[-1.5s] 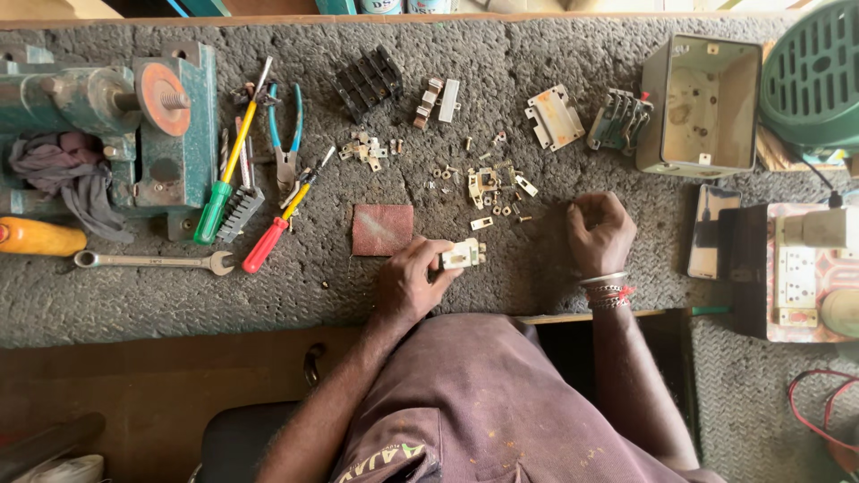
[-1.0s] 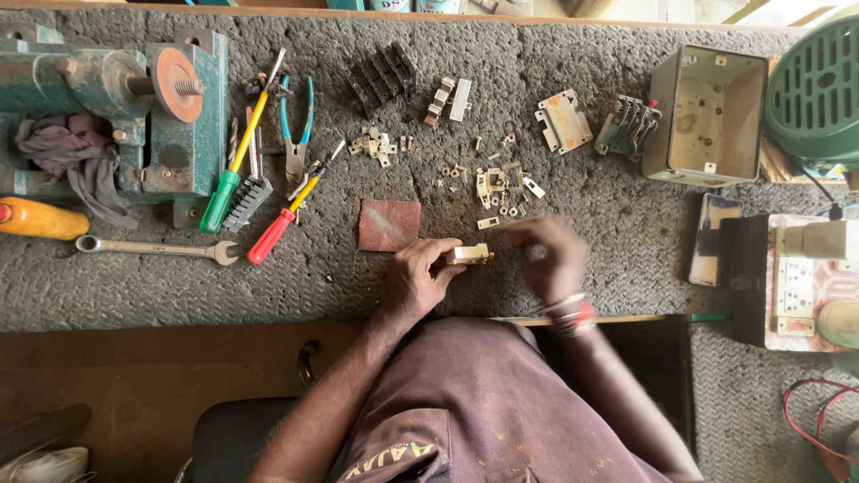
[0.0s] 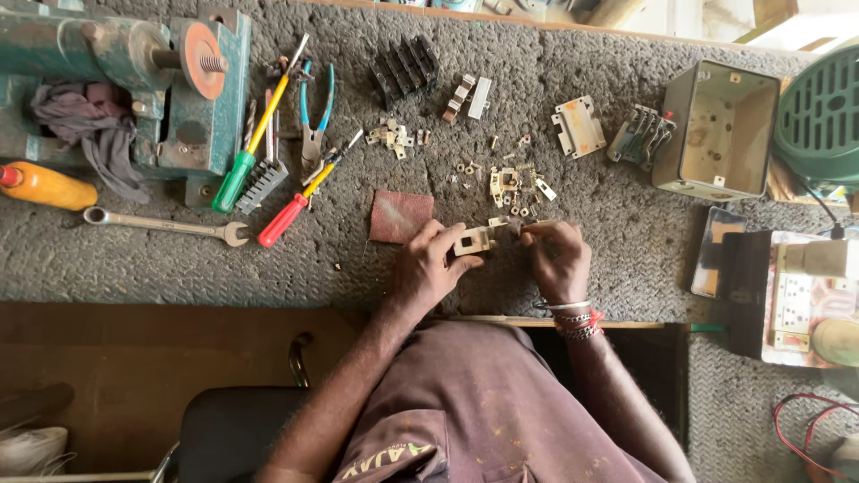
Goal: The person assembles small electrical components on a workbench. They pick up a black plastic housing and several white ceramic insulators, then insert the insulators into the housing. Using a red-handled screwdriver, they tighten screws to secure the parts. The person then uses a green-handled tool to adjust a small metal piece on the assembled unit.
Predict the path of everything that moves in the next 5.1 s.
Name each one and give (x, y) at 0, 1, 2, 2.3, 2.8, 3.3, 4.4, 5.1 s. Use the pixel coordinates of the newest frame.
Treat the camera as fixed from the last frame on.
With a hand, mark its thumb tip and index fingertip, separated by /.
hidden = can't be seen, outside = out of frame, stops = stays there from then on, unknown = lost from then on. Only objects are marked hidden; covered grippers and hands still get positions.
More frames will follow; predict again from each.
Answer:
white rectangular coil bobbin: (471, 241) (464, 238) (480, 241) (486, 240) (589, 219) (615, 198) stops
reddish sandpaper square: (401, 217) (401, 217) (401, 217) (401, 217) (412, 215) hidden (361, 205) (361, 205)
grey-white contact carrier bar: (479, 97) (479, 97) (479, 97) (479, 97) (479, 97) (479, 97) hidden (447, 193)
left hand: (474, 261)/(456, 229) (449, 243)/(441, 231) (471, 257)/(463, 232) (478, 255)/(470, 230) (470, 235)/(464, 232) (402, 212)/(402, 187) (480, 98)/(475, 71) (453, 195)/(448, 164)
right hand: (523, 233)/(524, 233) (481, 244)/(480, 242) (556, 258)/(541, 259) (604, 222)/(614, 191) (586, 231)/(602, 222) (611, 205)/(630, 204) (615, 197)/(625, 199) (525, 204)/(530, 196)

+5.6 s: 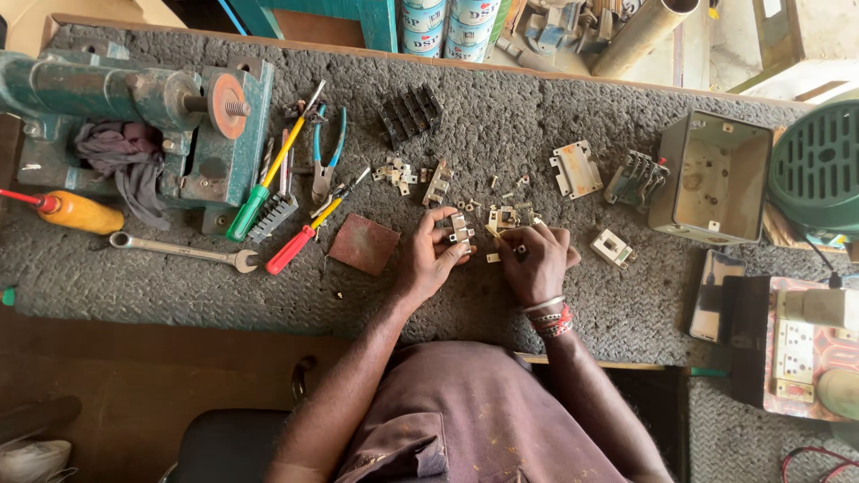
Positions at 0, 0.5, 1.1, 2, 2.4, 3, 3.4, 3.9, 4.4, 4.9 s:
small slotted metal contact plate: (494, 233) (472, 238) (474, 237) (466, 219) stops
small slotted metal contact plate: (542, 229) (542, 229) (542, 229) (542, 229) (542, 229) (538, 232) (471, 230) stops
left hand: (462, 243)/(455, 211) (469, 248)/(462, 207) (472, 253)/(470, 216) (455, 242)/(448, 204) stops
right hand: (496, 241)/(506, 238) (486, 239)/(486, 236) (487, 239)/(490, 236) (513, 228)/(515, 222) (551, 201)/(552, 195) (546, 230)/(549, 228) (482, 228)/(481, 223) (477, 232)/(481, 228) (482, 230)/(483, 221) (508, 257)/(507, 250)

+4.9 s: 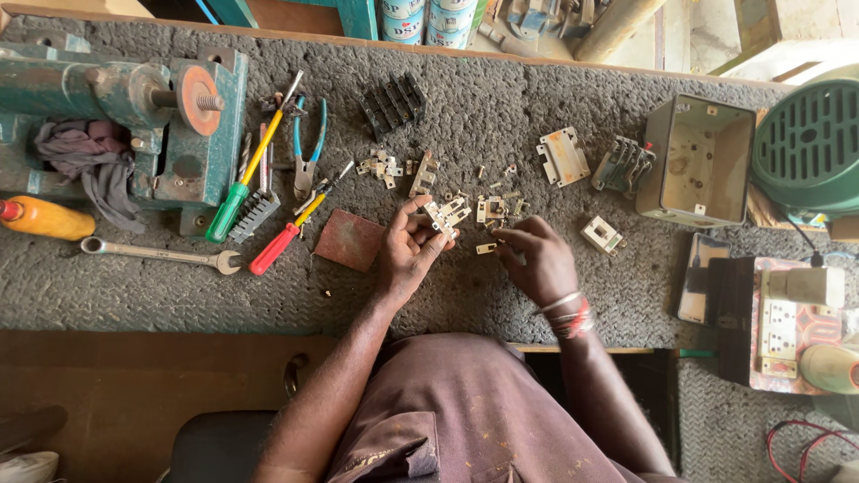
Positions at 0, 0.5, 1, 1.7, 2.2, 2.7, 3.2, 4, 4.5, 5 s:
black ribbed plastic housing: (392, 105) (392, 105) (392, 105) (392, 105) (392, 105) (392, 105) (392, 105) (401, 106) (426, 179) (454, 241)
grey-white contact carrier bar: (440, 220) (446, 222) (444, 216) (437, 215) (439, 216) (432, 214) (437, 233) (509, 243) (521, 257) (487, 248)
small slotted metal contact plate: (451, 207) (450, 204) (449, 201) (440, 195) (441, 197) (429, 196) (426, 218) (491, 227) (509, 255) (472, 264)
small slotted metal contact plate: (458, 216) (456, 214) (454, 212) (448, 205) (448, 207) (442, 202) (438, 214) (503, 221) (521, 245) (475, 250)
small slotted metal contact plate: (486, 248) (450, 213) (456, 223) (455, 213) (456, 215) (450, 209) (448, 214) (513, 222) (533, 238) (479, 237)
left hand: (441, 232)/(429, 197) (451, 240)/(437, 198) (447, 239)/(435, 198) (440, 232)/(426, 190) (445, 235)/(430, 194) (432, 232)/(417, 194) (447, 242)/(418, 214) (419, 132)/(394, 54) (397, 169)/(421, 131) (436, 227)/(453, 205)
right hand: (498, 246)/(497, 239) (458, 205)/(457, 203) (483, 182)/(480, 177) (482, 208)/(486, 202) (465, 225)/(469, 226) (475, 217)/(473, 218) (461, 241)/(454, 227) (536, 241)/(523, 227) (563, 248)/(543, 234) (500, 236)/(495, 225)

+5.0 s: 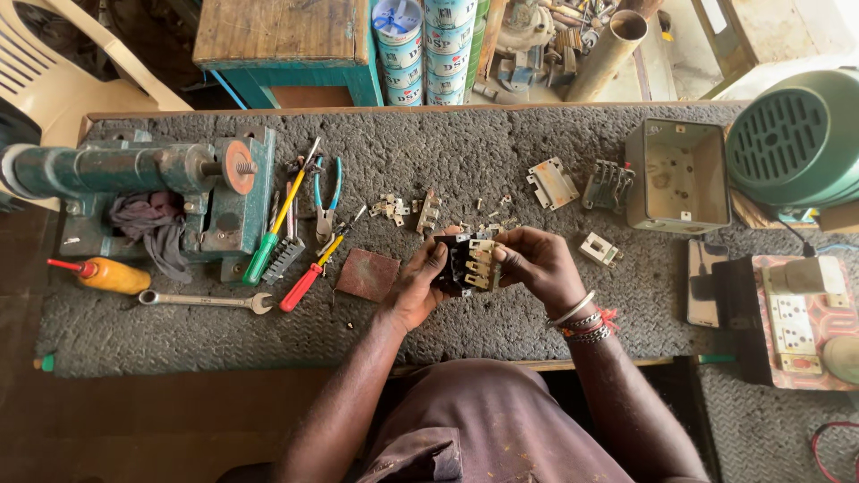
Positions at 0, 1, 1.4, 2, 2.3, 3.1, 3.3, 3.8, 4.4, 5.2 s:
grey-white contact carrier bar: (489, 264) (484, 259) (481, 260) (481, 263) (480, 265) (477, 261) (478, 261) (477, 256) (463, 243) (463, 240)
left hand: (440, 250)/(456, 232) (444, 244)/(459, 230) (447, 247)/(455, 232) (458, 257)/(455, 239) (455, 257)/(455, 240) (457, 259)/(451, 236) (455, 259)/(449, 235) (442, 256)/(446, 234) (451, 251)/(447, 239) (440, 257)/(441, 235)
right hand: (498, 251)/(494, 244) (492, 245)/(498, 240) (487, 248)/(492, 239) (490, 247)/(491, 245) (486, 251)/(489, 248) (484, 254)/(485, 240) (484, 251)/(485, 237) (480, 248)/(486, 232) (469, 241)/(478, 222) (468, 240)/(475, 222)

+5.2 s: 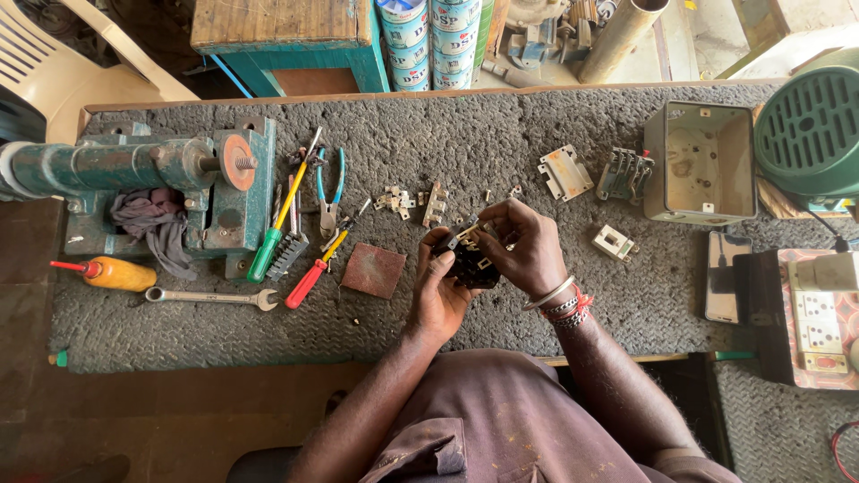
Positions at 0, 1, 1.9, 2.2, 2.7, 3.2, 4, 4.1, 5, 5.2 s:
black ribbed plastic housing: (468, 259) (465, 253) (462, 254) (463, 254) (458, 256) stops
left hand: (447, 256)/(448, 231) (436, 249)/(440, 232) (433, 251)/(436, 232) (439, 246)/(440, 229) (433, 253)/(433, 229) stops
right hand: (477, 238)/(484, 218) (473, 234)/(474, 215) (472, 239)/(460, 221) (476, 233)/(468, 215) (470, 236)/(460, 219) (465, 236)/(469, 219) (460, 242)/(454, 229) (457, 243)/(453, 231) (458, 236)/(457, 217) (456, 238)/(457, 217)

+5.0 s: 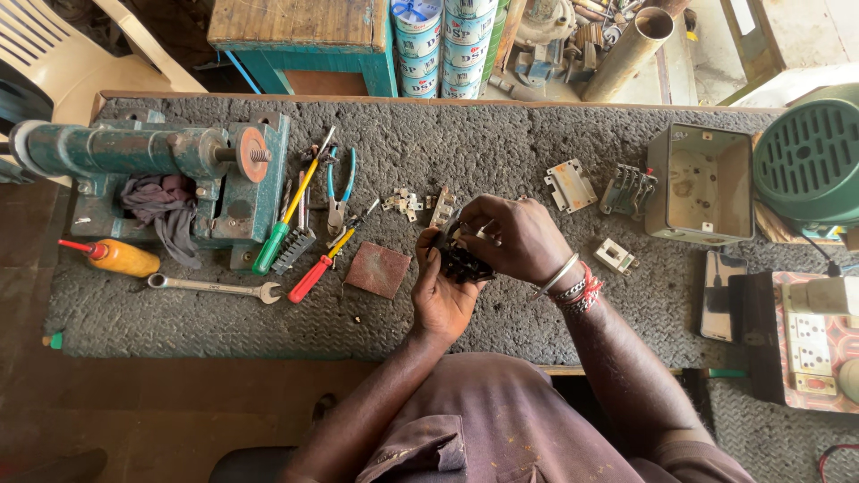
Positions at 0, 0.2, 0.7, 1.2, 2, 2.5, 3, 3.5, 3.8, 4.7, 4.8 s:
black ribbed plastic housing: (462, 256) (463, 254) (466, 234) (465, 232) (464, 225) (462, 225) (462, 225) (461, 225) (460, 226) (451, 222) (448, 222)
left hand: (435, 254)/(437, 229) (435, 253)/(437, 227) (436, 235)/(437, 204) (436, 232)/(437, 200) (435, 226)/(437, 194) (432, 224)/(434, 195) (434, 226)/(434, 195) (431, 226)/(433, 196) (431, 227)/(432, 196) (467, 237)/(435, 199) (465, 233)/(432, 199)
right hand: (465, 239)/(466, 221) (464, 241)/(466, 221) (468, 227)/(466, 204) (466, 222)/(467, 199) (472, 221)/(468, 194) (471, 222)/(465, 196) (469, 221)/(465, 191) (467, 217)/(464, 194) (470, 213)/(464, 199) (462, 223)/(455, 207) (462, 223)/(455, 207)

